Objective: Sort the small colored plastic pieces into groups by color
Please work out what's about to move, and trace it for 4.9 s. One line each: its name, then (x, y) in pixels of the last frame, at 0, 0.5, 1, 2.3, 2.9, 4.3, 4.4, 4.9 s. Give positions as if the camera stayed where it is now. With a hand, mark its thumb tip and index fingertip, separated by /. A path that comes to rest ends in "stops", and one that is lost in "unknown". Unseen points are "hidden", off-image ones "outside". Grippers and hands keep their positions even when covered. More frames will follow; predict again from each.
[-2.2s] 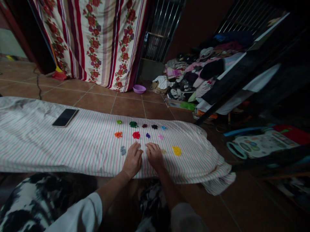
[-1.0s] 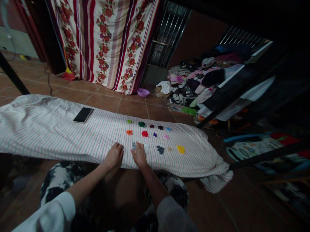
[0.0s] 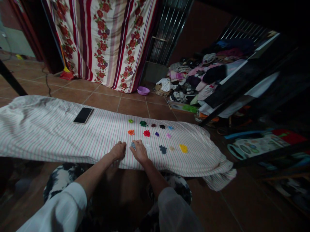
right hand: (131, 148)/(131, 142) (132, 150)/(130, 144) (134, 149)/(133, 142) (161, 153)/(158, 146) (162, 155)/(161, 146) (170, 150)/(168, 148) stops

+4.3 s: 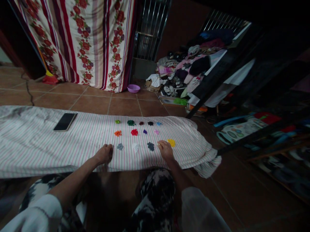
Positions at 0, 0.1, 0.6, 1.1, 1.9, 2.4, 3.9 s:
left hand: (109, 153)/(112, 151) (109, 153)/(112, 151) (108, 154)/(112, 151) (109, 153)/(112, 152) (108, 153)/(111, 151) (109, 153)/(112, 152) (78, 143)/(82, 142)
right hand: (158, 145)/(156, 143) (159, 145)/(156, 143) (160, 144)/(156, 142) (164, 143)/(163, 138) (168, 142)/(166, 139) (168, 141)/(166, 138) outside

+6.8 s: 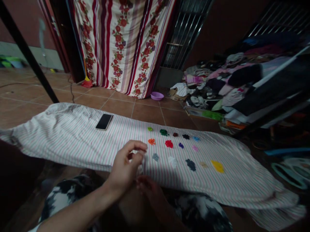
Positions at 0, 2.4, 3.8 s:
smartphone in a light case: (104, 122) (111, 133) (120, 142)
left hand: (140, 153)/(144, 153) (112, 138)/(103, 131) (114, 140)/(116, 141)
right hand: (138, 183)/(136, 181) (127, 180)/(126, 182) (128, 142)/(124, 142)

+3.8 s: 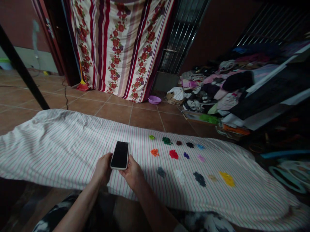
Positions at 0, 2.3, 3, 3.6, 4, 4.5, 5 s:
smartphone in a light case: (120, 155) (137, 136) (140, 138) stops
left hand: (113, 154)/(115, 154) (132, 137)/(136, 136) (134, 139)/(140, 137) (137, 139)/(141, 137) stops

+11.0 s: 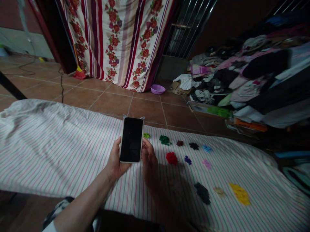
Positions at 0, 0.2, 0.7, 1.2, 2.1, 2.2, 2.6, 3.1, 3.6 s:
smartphone in a light case: (132, 140) (132, 141) (128, 140) (125, 143) stops
left hand: (124, 137)/(133, 139) (124, 137)/(134, 139) (119, 137)/(133, 139) (116, 139)/(131, 140) stops
right hand: (146, 149)/(141, 139) (145, 150)/(141, 140) (146, 149)/(137, 139) (143, 150)/(134, 142) stops

